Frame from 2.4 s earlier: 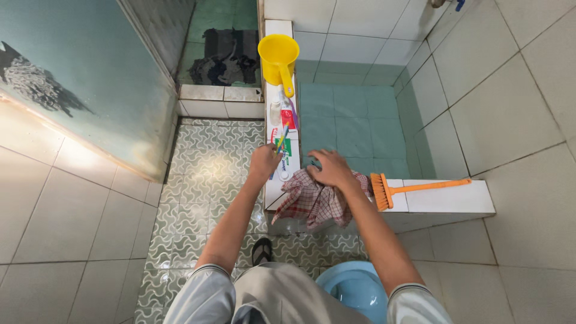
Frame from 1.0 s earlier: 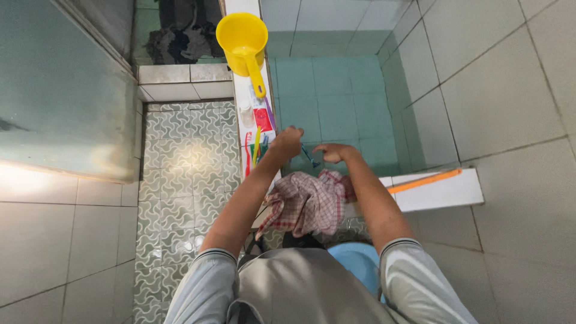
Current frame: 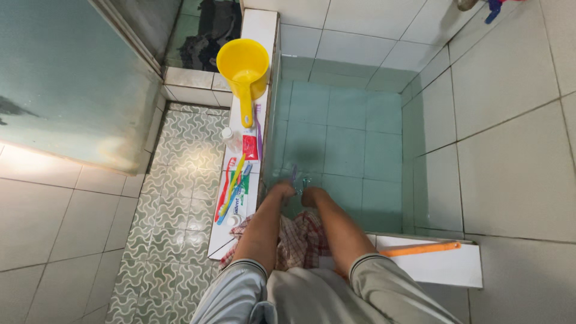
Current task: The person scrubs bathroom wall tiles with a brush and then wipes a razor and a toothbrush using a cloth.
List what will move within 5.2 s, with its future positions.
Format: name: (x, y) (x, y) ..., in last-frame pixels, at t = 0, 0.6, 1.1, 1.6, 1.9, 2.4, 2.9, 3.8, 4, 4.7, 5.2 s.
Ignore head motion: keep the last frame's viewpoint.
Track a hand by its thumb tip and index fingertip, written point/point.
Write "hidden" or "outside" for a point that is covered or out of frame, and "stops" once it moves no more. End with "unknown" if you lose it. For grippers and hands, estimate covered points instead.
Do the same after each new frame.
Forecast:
blue razor: (305, 183) (303, 154) (271, 178) (271, 148) (279, 110) (266, 94) (265, 97) (247, 119) (252, 147) (242, 192) (285, 172)
purple toothbrush: (293, 175) (290, 171) (188, 221) (177, 177) (188, 145) (223, 117) (226, 112) (124, 189) stops
red and white checked cloth: (292, 239) (292, 239) (292, 239) (292, 239) (292, 239) (292, 239) (292, 239) (292, 239) (292, 239) (285, 229) (336, 197)
left hand: (295, 195)/(299, 188) (286, 179)/(295, 174) (216, 196)/(224, 184) (213, 170)/(213, 155) (217, 137)/(219, 127) (245, 115)/(244, 111) (245, 120)/(244, 119) (200, 132)/(185, 104) (228, 161)/(231, 145) (243, 199)/(243, 187) (278, 186)/(280, 165)
right hand: (308, 205)/(309, 205) (304, 170)/(307, 158) (269, 193)/(266, 187) (267, 168)/(264, 160) (263, 125)/(267, 120) (261, 101)/(259, 100) (261, 103)/(260, 100) (263, 142)/(253, 140) (263, 154)/(249, 152) (289, 235)/(292, 215) (353, 204)/(362, 183)

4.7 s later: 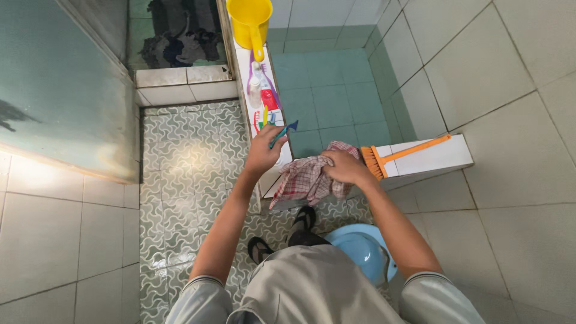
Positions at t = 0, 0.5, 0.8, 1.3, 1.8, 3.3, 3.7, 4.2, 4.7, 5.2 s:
blue razor: (283, 133) (324, 94) (346, 75) (318, 79) (316, 57) (305, 87) (302, 95) (317, 97) (319, 102) (307, 105)
red and white checked cloth: (313, 177) (364, 114) (345, 115) (318, 117) (321, 90) (308, 116) (304, 124) (319, 121) (322, 127) (310, 129)
orange long-handled scrub brush: (398, 156) (398, 156) (398, 156) (398, 156) (398, 156) (338, 132) (370, 117) (379, 141) (384, 147) (386, 174)
left hand: (285, 139)/(283, 128) (321, 108)/(319, 90) (337, 89)/(338, 76) (310, 97)/(311, 87) (314, 71)/(312, 59) (312, 87)/(308, 86) (306, 100)/(304, 98) (321, 101)/(320, 97) (323, 106)/(322, 104) (303, 117)/(305, 100)
right hand: (326, 169)/(322, 155) (389, 97)/(392, 78) (362, 82)/(362, 61) (317, 86)/(320, 75) (323, 67)/(329, 52) (339, 135)/(336, 135) (366, 129)/(357, 119) (372, 156)/(364, 143) (377, 141)/(369, 121) (315, 124)/(322, 99)

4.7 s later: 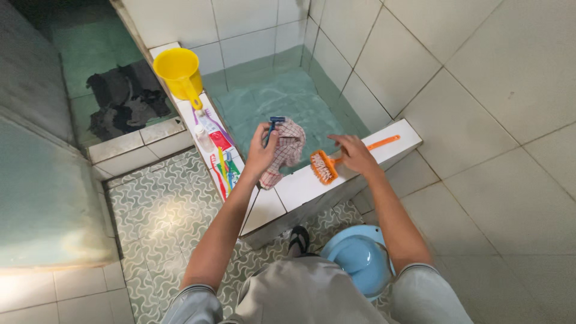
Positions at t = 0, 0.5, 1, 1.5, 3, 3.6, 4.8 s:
blue razor: (272, 128) (255, 135) (143, 177) (33, 293) outside outside outside
red and white checked cloth: (284, 149) (266, 160) (170, 197) (72, 306) outside outside outside
orange long-handled scrub brush: (346, 157) (345, 187) (345, 187) hidden hidden hidden hidden
left hand: (276, 130)/(275, 128) (254, 147)/(251, 130) (149, 203)/(134, 185) (68, 309)/outside outside outside outside
right hand: (340, 152)/(326, 135) (268, 151)/(270, 125) (150, 177)/(150, 162) (43, 299)/(28, 285) outside outside outside

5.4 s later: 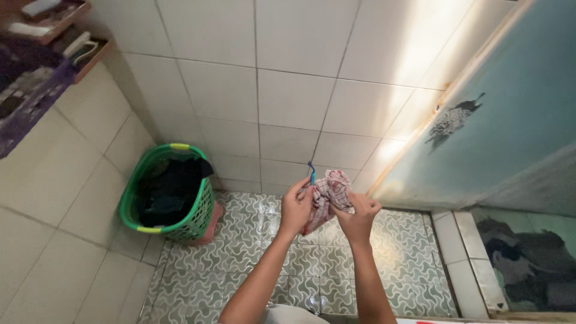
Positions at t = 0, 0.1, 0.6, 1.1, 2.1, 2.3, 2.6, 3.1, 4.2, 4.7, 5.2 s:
blue razor: (312, 175) (317, 176) (365, 192) (373, 187) (358, 193) (365, 211) (361, 204) (357, 219) (377, 233) (365, 233) (333, 217)
red and white checked cloth: (328, 196) (344, 200) (361, 217) (365, 218) (352, 221) (380, 219) (361, 228) (381, 241) (405, 243) (376, 247) (338, 229)
left hand: (312, 189)/(310, 179) (320, 190)/(318, 179) (357, 202)/(364, 190) (363, 200)/(373, 187) (344, 202)/(353, 196) (350, 213)/(359, 208) (347, 214)/(354, 205) (346, 225)/(353, 215) (371, 243)/(375, 231) (364, 237)/(364, 225) (329, 224)/(332, 211)
right hand: (331, 205)/(347, 193) (350, 201)/(367, 191) (359, 223)/(374, 215) (360, 230)/(375, 220) (351, 230)/(361, 214) (382, 217)/(395, 207) (363, 240)/(370, 223) (386, 242)/(399, 228) (397, 259)/(405, 241) (377, 250)/(383, 232) (341, 230)/(347, 211)

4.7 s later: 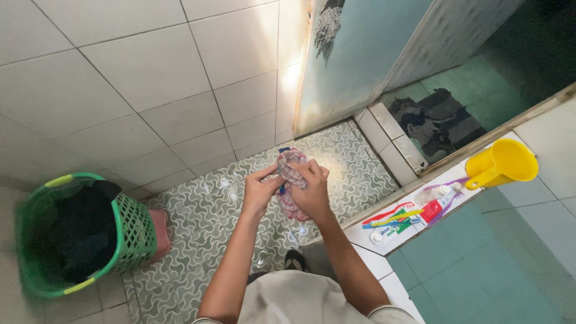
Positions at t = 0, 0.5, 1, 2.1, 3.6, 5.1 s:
blue razor: (283, 171) (247, 172) (196, 194) (240, 140) (78, 244) (165, 213)
red and white checked cloth: (292, 180) (249, 183) (186, 191) (247, 151) (100, 231) (187, 197)
left hand: (283, 175)/(280, 164) (246, 180)/(243, 166) (191, 195)/(186, 182) (240, 151)/(236, 135) (84, 246)/(68, 250) (169, 218)/(154, 205)
right hand: (294, 182)/(291, 164) (253, 182)/(250, 162) (187, 193)/(177, 175) (247, 154)/(242, 133) (84, 217)/(63, 206) (192, 186)/(182, 171)

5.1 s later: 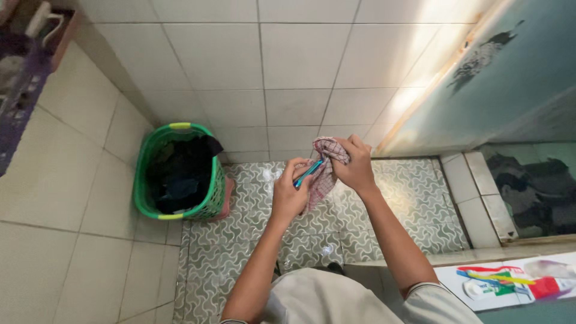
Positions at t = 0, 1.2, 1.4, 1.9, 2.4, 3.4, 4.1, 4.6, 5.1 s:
blue razor: (309, 172) (349, 139) (335, 151) (299, 155) (246, 153) (310, 132) (391, 153) (411, 154) (401, 154)
red and white checked cloth: (325, 166) (362, 170) (360, 170) (334, 154) (284, 162) (331, 142) (437, 162) (456, 165) (448, 162)
left hand: (309, 177)/(303, 162) (345, 165)/(344, 151) (333, 170)/(337, 157) (297, 171)/(303, 157) (247, 168)/(254, 155) (305, 152)/(315, 136) (377, 162)/(391, 161) (394, 168)/(410, 164) (388, 173)/(402, 164)
right hand: (332, 158)/(332, 141) (368, 181)/(365, 164) (365, 175)/(365, 159) (343, 153)/(340, 137) (294, 155)/(285, 142) (346, 151)/(338, 132) (441, 175)/(443, 152) (464, 173)/(468, 153) (460, 170)/(459, 148)

